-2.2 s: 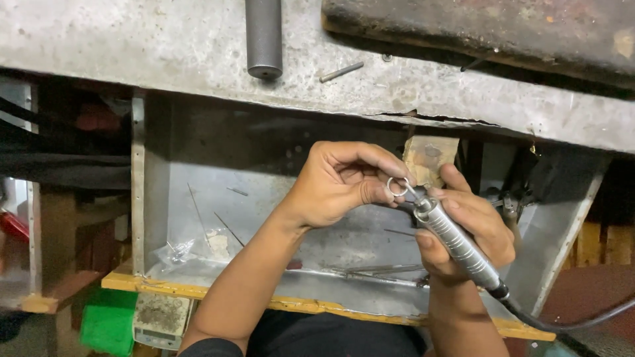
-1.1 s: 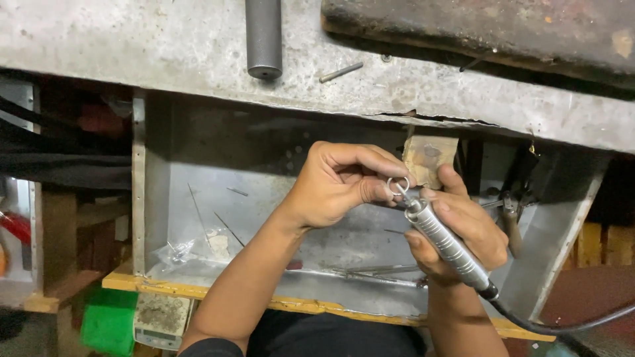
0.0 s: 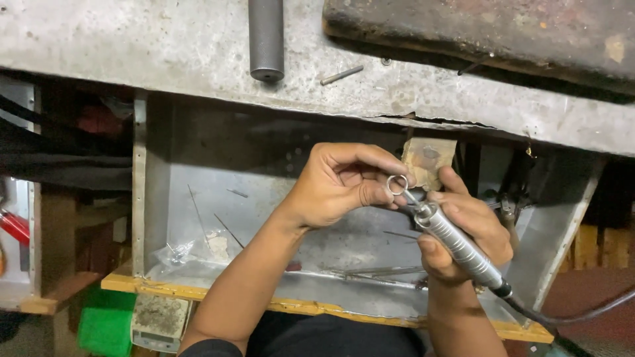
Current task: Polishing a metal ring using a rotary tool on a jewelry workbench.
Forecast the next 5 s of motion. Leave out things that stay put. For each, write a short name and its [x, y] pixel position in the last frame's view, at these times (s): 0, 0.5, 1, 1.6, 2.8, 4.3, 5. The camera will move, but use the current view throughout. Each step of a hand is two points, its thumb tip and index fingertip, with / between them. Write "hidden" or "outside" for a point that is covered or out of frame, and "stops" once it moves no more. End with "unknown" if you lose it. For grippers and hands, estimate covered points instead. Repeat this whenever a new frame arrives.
right hand: [428, 239]/[446, 208] [420, 233]/[442, 205] [419, 234]/[441, 207] [425, 233]/[448, 203] [415, 233]/[437, 206] [434, 238]/[457, 205] [406, 237]/[435, 212]

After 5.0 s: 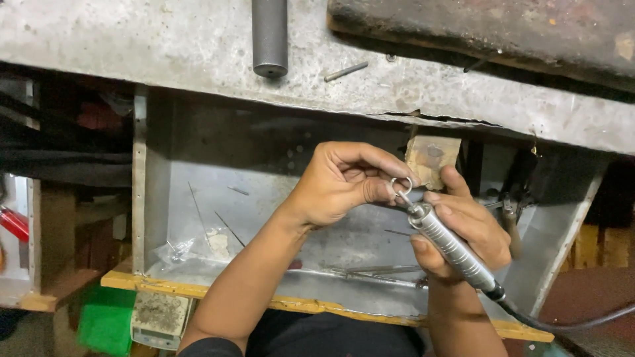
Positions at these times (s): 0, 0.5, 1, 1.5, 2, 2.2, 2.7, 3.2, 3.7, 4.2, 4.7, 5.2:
right hand: [409, 236]/[438, 211] [413, 235]/[440, 210] [421, 239]/[448, 209] [413, 239]/[440, 211] [415, 236]/[441, 210] [415, 235]/[441, 209] [410, 230]/[440, 207] [408, 230]/[437, 208] [409, 231]/[438, 208] [414, 236]/[442, 210] [411, 231]/[439, 207] [410, 232]/[440, 211]

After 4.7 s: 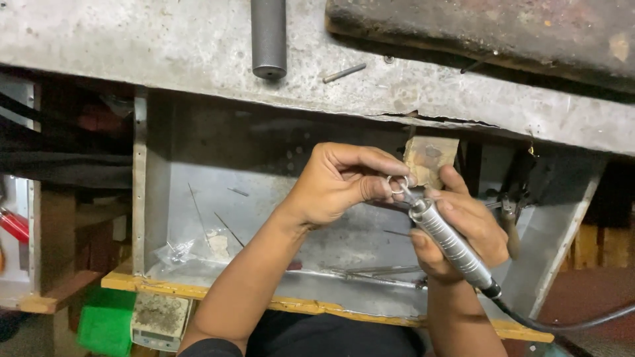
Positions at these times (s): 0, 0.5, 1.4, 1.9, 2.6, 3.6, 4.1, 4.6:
silver rotary tool handpiece: [451, 244] [449, 246] [465, 243] [454, 244] [459, 242] [468, 243] [451, 245] [447, 245]
right hand: [410, 232]/[438, 208] [409, 233]/[439, 212] [426, 232]/[455, 204] [410, 233]/[439, 209] [418, 233]/[447, 207] [432, 239]/[459, 208] [408, 233]/[437, 209] [407, 232]/[436, 210]

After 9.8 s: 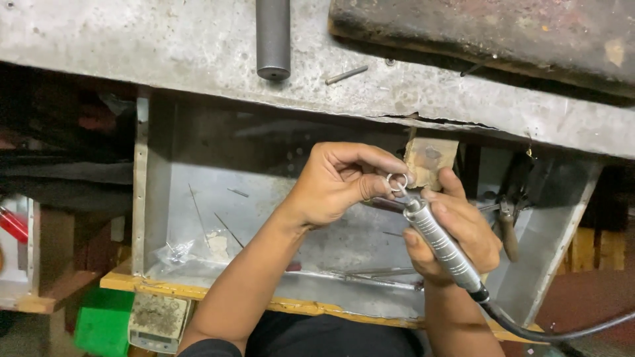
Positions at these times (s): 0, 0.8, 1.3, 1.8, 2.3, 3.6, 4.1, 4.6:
silver rotary tool handpiece: [443, 245] [458, 246] [443, 247] [448, 243] [448, 244] [443, 245] [448, 241] [446, 241]
right hand: [404, 228]/[434, 208] [418, 234]/[448, 208] [405, 234]/[435, 210] [406, 230]/[435, 208] [406, 228]/[436, 207] [402, 231]/[433, 209] [404, 229]/[433, 207] [405, 227]/[436, 206]

